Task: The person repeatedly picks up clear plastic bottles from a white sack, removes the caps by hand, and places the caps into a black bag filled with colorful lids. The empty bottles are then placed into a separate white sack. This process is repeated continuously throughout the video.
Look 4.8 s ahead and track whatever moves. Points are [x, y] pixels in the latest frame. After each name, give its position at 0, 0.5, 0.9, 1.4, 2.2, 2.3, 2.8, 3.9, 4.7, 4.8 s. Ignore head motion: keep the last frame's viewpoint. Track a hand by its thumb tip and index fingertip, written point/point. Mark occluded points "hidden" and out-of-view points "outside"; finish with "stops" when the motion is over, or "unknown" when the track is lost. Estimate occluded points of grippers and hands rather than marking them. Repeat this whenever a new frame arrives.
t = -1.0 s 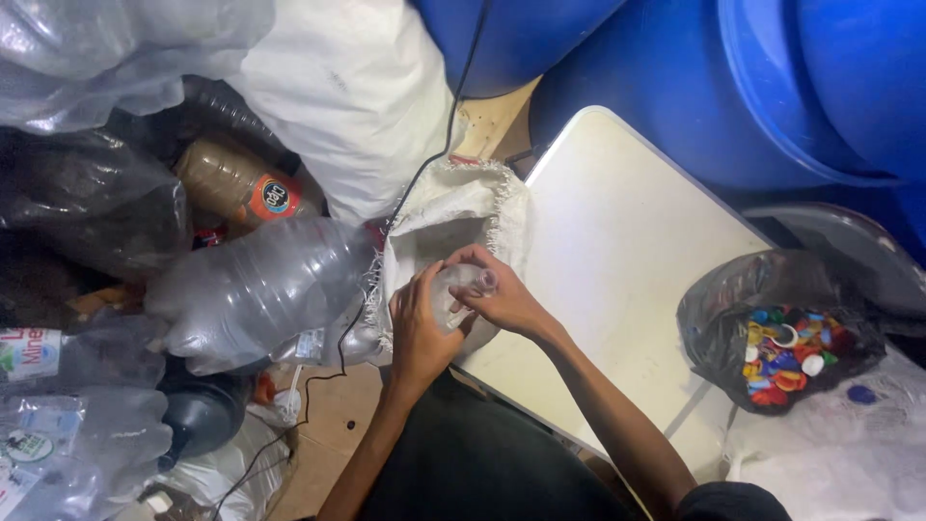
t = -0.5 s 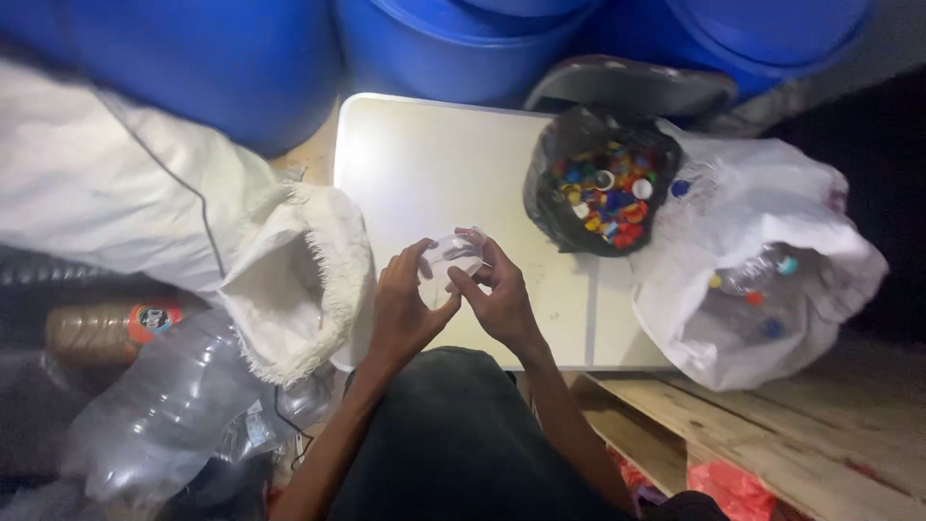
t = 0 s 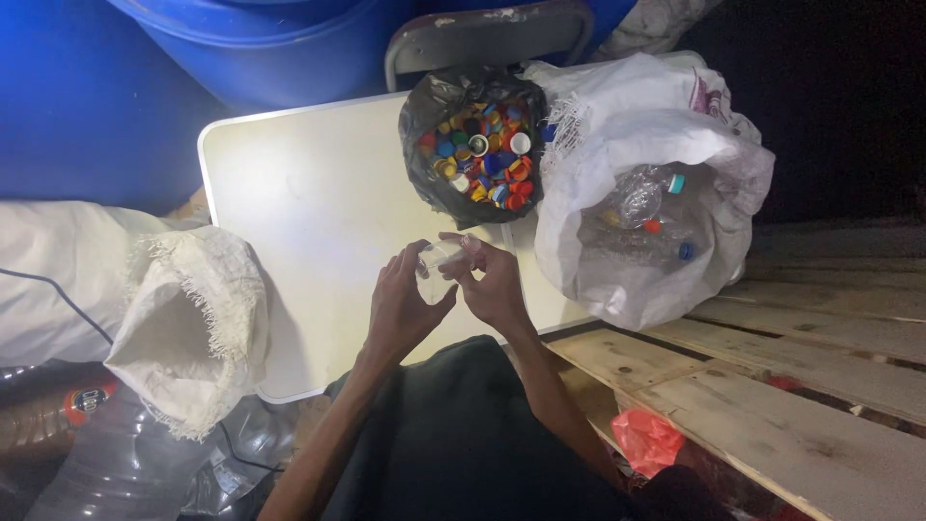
small clear plastic bottle: [438, 271] [434, 246] [429, 244] [425, 244] [425, 255] [419, 254] [418, 243] [422, 267] [406, 303] [406, 302]
orange-red bottle cap: hidden hidden hidden [491, 206] [478, 197] [474, 158] stops
red bottle cap: hidden hidden hidden hidden hidden hidden [521, 206] [463, 249] [458, 285] [457, 286]
left hand: [454, 292]/[429, 246] [447, 274]/[420, 236] [445, 272]/[415, 230] [439, 269]/[415, 212] [434, 287]/[422, 218] [429, 283]/[414, 217] [430, 271]/[410, 210] [424, 297]/[428, 224] [411, 349]/[424, 260] [414, 350]/[420, 259]
right hand: [445, 262]/[442, 235] [488, 219]/[486, 202] [511, 209]/[517, 184] [482, 214]/[486, 193] [483, 208]/[485, 177] [497, 177]/[518, 150] [509, 215]/[520, 201] [476, 259]/[471, 233] [481, 294]/[454, 276] [479, 301]/[457, 268]

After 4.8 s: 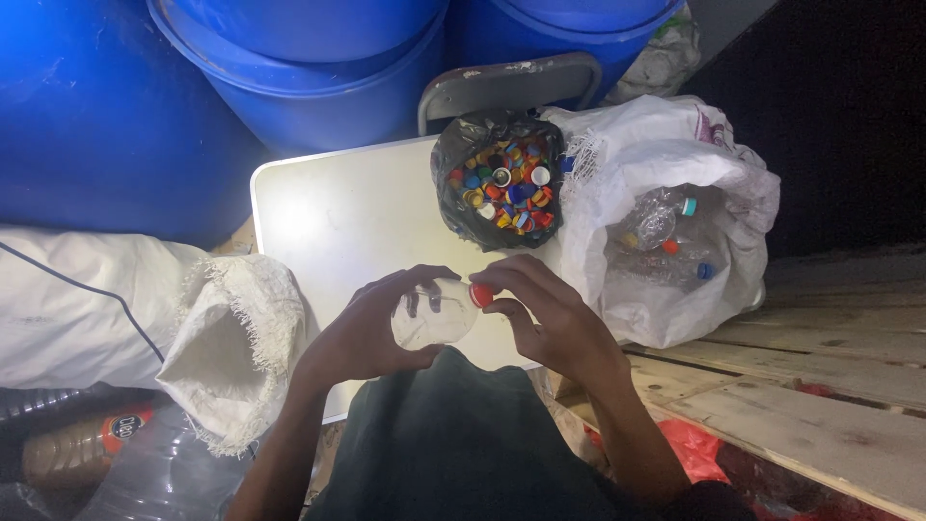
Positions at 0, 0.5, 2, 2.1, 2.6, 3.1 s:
small clear plastic bottle: [434, 311] [437, 310] [447, 309] [447, 307] [476, 260] [647, 251]
red bottle cap: [480, 295] [482, 295] [487, 300] [484, 305] [508, 223] [671, 219]
left hand: [440, 356]/[447, 273] [431, 342]/[438, 269] [426, 334]/[449, 274] [420, 330]/[451, 275] [496, 288]/[464, 222] [593, 289]/[573, 248]
right hand: [500, 310]/[480, 277] [500, 307]/[485, 281] [487, 307]/[496, 308] [490, 297]/[491, 313] [540, 274]/[512, 275] [598, 319]/[598, 306]

